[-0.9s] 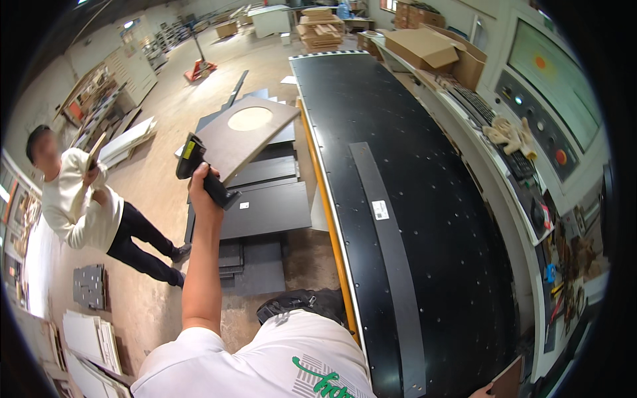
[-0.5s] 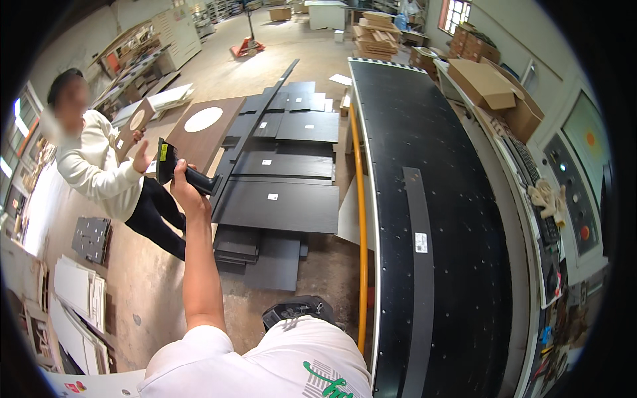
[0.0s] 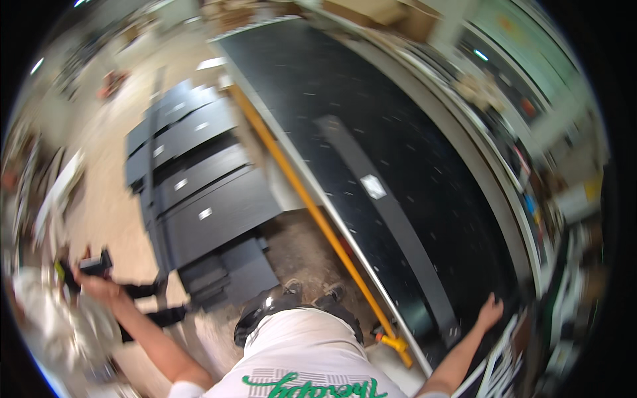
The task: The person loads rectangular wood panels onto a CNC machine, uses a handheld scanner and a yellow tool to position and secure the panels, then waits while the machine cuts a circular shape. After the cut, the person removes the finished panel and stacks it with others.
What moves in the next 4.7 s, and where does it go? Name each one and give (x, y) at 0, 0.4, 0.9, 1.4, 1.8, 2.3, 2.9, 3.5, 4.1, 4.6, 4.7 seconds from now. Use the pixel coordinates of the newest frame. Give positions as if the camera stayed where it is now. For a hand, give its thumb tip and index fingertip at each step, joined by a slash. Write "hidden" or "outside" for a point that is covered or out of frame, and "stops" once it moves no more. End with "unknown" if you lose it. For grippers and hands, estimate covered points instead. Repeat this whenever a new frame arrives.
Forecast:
black handheld barcode scanner: (82, 269) (194, 169) (408, 206) (419, 215) (422, 220) (420, 229) (285, 300) outside outside outside outside
long narrow dark gray panel: (396, 221) (396, 221) (396, 221) (396, 221) (396, 221) (396, 221) (277, 319) (187, 371) outside outside outside
yellow air blow gun: (396, 345) (396, 345) (384, 329) outside (418, 373) (387, 324) (387, 324) hidden hidden hidden hidden
small brown wood piece: (524, 328) (527, 344) (527, 344) hidden hidden hidden hidden hidden hidden hidden hidden
left hand: (75, 263)/(83, 249) (203, 166)/(218, 169) (418, 205)/(411, 210) (427, 218)/(420, 219) (428, 225)/(416, 228) (426, 234)/(416, 234) (292, 307)/(290, 307) outside outside unknown
right hand: (493, 294)/(499, 299) (447, 374)/(448, 376) (379, 321)/(377, 323) outside (411, 380)/(401, 376) (384, 340)/(383, 338) (429, 306)/(444, 282) (225, 393)/(214, 374) outside outside outside

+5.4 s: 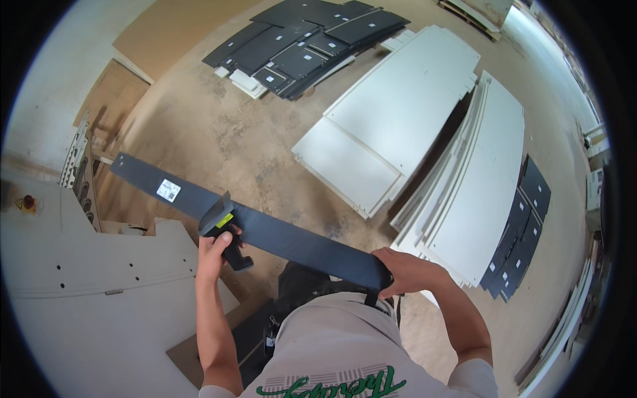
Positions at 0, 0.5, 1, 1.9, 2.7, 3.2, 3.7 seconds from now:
black handheld barcode scanner: (224, 229) (227, 118) (220, 90) hidden (217, 47) hidden hidden
long narrow dark gray panel: (254, 227) (255, 142) (306, 82) (330, 50) (348, 36) (348, 36) hidden
left hand: (223, 229)/(224, 217) (229, 113)/(234, 124) (222, 87)/(225, 93) (201, 77)/(200, 84) (218, 45)/(218, 48) unknown
right hand: (377, 297)/(370, 256) (293, 163)/(305, 147) (279, 82)/(296, 83) (294, 46)/(292, 51) (275, 95)/(282, 101) (237, 136)/(239, 142) (191, 155)/(196, 159)

